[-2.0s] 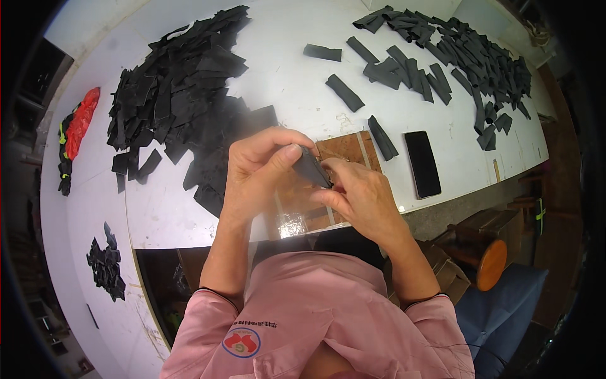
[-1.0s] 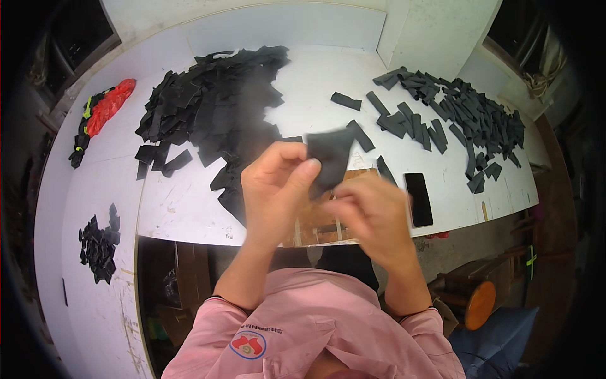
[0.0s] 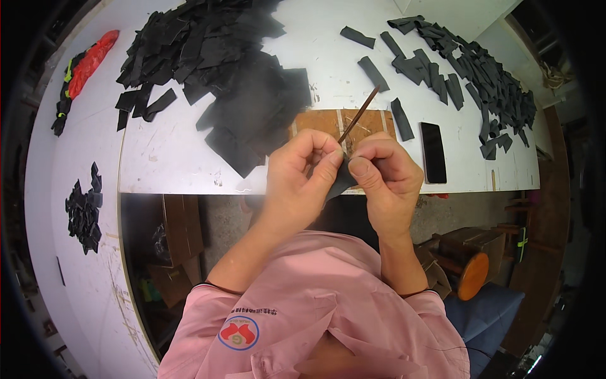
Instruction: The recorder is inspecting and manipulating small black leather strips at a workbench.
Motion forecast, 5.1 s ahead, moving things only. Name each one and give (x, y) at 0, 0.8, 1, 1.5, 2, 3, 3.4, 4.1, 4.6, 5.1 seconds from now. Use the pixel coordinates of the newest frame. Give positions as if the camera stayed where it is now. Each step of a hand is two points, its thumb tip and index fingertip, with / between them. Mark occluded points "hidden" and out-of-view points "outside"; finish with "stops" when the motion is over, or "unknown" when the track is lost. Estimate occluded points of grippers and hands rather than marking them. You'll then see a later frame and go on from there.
dark grey fabric sleeve: (340, 178) (331, 184) (326, 185) (326, 196) (327, 192) (326, 197) (319, 203) (328, 197) (327, 189) (325, 201)
left hand: (341, 156)/(337, 156) (324, 165)/(323, 165) (313, 159)/(318, 158) (328, 173)/(328, 172) (323, 164)/(325, 168) (326, 163)/(327, 169) (328, 159)/(330, 165) (324, 163)/(327, 170) (327, 169)/(328, 169) (326, 179)/(326, 179)
right hand: (352, 160)/(359, 157) (344, 148)/(340, 154) (352, 147)/(341, 152) (342, 155)/(334, 157) (342, 157)/(342, 159) (330, 161)/(338, 162) (328, 167)/(335, 170) (338, 152)/(338, 155) (340, 162)/(341, 164) (330, 161)/(334, 160)

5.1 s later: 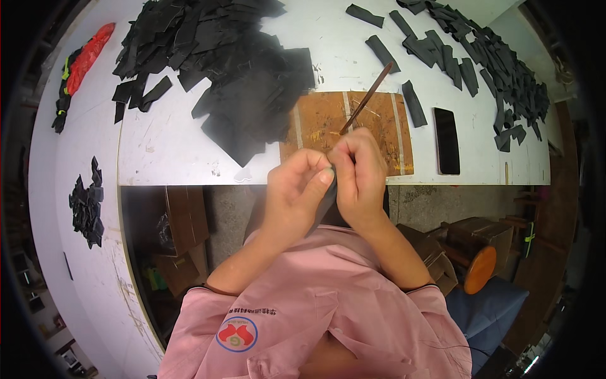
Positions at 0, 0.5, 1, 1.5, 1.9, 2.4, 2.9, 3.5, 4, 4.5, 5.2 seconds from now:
dark grey fabric sleeve: (328, 197) (320, 191) (313, 197) (320, 206) (316, 190) (313, 210) (344, 213) hidden hidden hidden hidden
dark grey fabric sleeve: hidden hidden hidden hidden hidden hidden hidden hidden (300, 90) (289, 118) (285, 115)
left hand: (329, 172)/(329, 172) (308, 168)/(314, 164) (315, 167)/(314, 167) (314, 163)/(313, 162) (270, 137)/(291, 153) (305, 179)/(308, 173) (317, 225)/(322, 214) (212, 369)/outside (274, 121)/(255, 96) (273, 105)/(277, 109) (252, 93)/(262, 97)
right hand: (333, 152)/(338, 151) (342, 140)/(334, 148) (329, 163)/(327, 158) (316, 182)/(313, 178) (310, 207)/(304, 203) (306, 225)/(307, 227) (359, 229)/(372, 234) (300, 120)/(309, 121) (306, 81)/(309, 75) (297, 112)/(295, 98) (297, 96)/(298, 99)

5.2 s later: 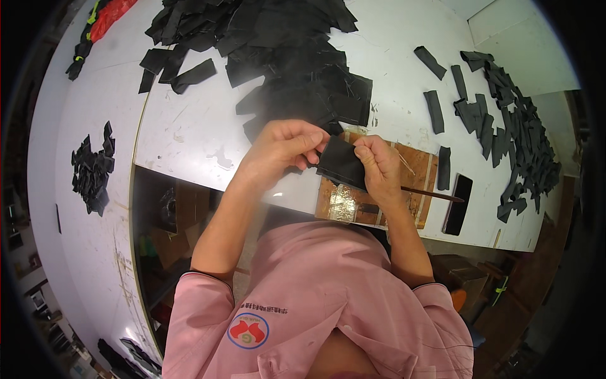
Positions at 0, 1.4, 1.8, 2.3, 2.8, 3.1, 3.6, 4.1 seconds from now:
dark grey fabric sleeve: (342, 163) (320, 168) (329, 165) (363, 207) (439, 207) (408, 177) (414, 184) (409, 178)
left hand: (318, 134)/(324, 136) (312, 177)/(306, 166) (323, 176)/(325, 162) (359, 218)/(369, 199) (437, 187)/(468, 179) (392, 163)/(413, 156) (417, 180)/(427, 153) (422, 192)/(423, 181)
right hand: (357, 146)/(356, 147) (332, 173)/(331, 167) (337, 177)/(337, 185) (374, 200)/(375, 202) (473, 197)/(462, 206) (427, 172)/(421, 184) (416, 171)/(409, 180) (403, 191)/(415, 193)

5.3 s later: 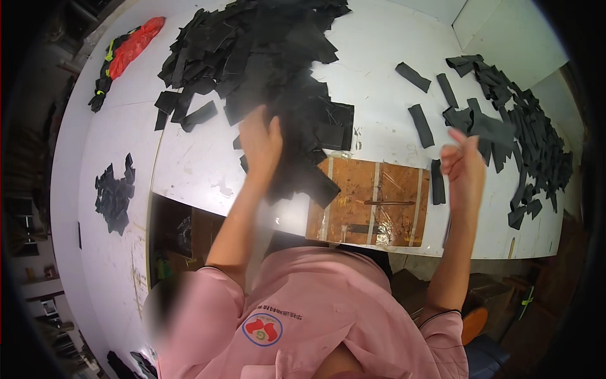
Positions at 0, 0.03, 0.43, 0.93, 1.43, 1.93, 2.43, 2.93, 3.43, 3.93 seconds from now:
bunch of black fabric pieces: (292, 142) (292, 142) (287, 149) (266, 139) (266, 157) (258, 164) (249, 166) (251, 167) (250, 163) (256, 170)
dark grey fabric sleeve: (318, 185) (318, 185) (314, 183) (311, 163) (326, 167) stops
left hand: (285, 127)/(274, 117) (281, 125)/(264, 115) (279, 133)/(264, 127) (244, 122)/(247, 123) (245, 152)/(247, 149) (235, 163)/(240, 158) (233, 163)/(239, 158) (235, 162)/(243, 158) (236, 159)/(243, 155) (246, 172)/(231, 168)
right hand: (478, 145)/(449, 150) (460, 147)/(438, 150) (398, 184)/(392, 189) (398, 187)/(395, 189) (368, 216)/(369, 215) (311, 218)/(311, 205) (312, 215)/(311, 208) (282, 215)/(282, 212) (283, 191)/(285, 181) (280, 217)/(286, 191)

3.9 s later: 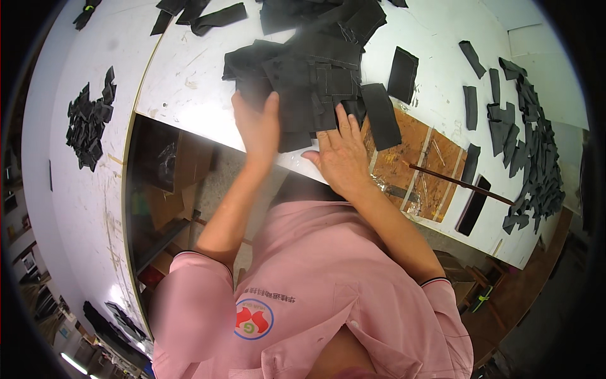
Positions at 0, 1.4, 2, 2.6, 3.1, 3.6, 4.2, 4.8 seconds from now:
bunch of black fabric pieces: (295, 97) (320, 93) stops
dark grey fabric sleeve: (381, 116) (411, 187) (427, 205) (425, 194) (412, 180) (405, 182) (430, 223) (455, 174)
left hand: (277, 95)/(254, 87) (412, 167)/(407, 169) (399, 218)/(401, 210) (402, 210)/(405, 207) (399, 188)/(402, 183) (394, 179)/(403, 170) (430, 238)/(446, 220) (452, 155)/(472, 153)
right hand: (307, 159)/(320, 130) (401, 197)/(399, 185) (428, 203)/(420, 201) (410, 215)/(417, 209) (407, 192)/(414, 187) (419, 195)/(412, 197) (451, 212)/(444, 214) (479, 171)/(465, 183)

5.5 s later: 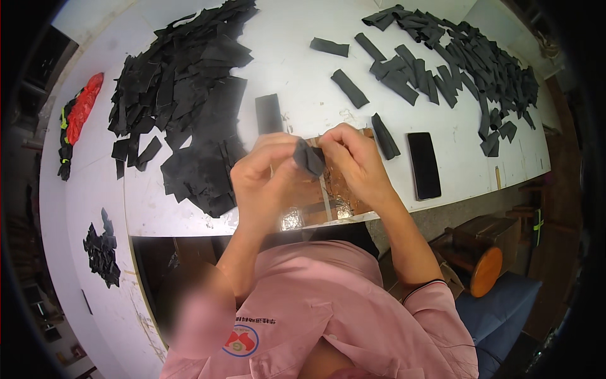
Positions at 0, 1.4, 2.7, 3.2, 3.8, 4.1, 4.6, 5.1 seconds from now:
dark grey fabric sleeve: (309, 157) (314, 159) (411, 29) hidden hidden hidden hidden hidden
dark grey fabric sleeve: (269, 115) (269, 115) (268, 116) (282, 193) (290, 187) (291, 187) (277, 212) (275, 180)
left hand: (300, 163)/(302, 153) (318, 164)/(315, 147) (264, 114)/(250, 113) (283, 181)/(279, 168) (268, 217)/(270, 207) (268, 210)/(270, 205) (273, 218)/(271, 219) (273, 203)/(268, 198)
right hand: (315, 153)/(318, 158) (315, 169)/(315, 160) (368, 75)/(349, 92) (279, 209)/(276, 197) (292, 189)/(284, 196) (291, 191)/(282, 198) (278, 227)/(280, 210) (300, 198)/(297, 190)

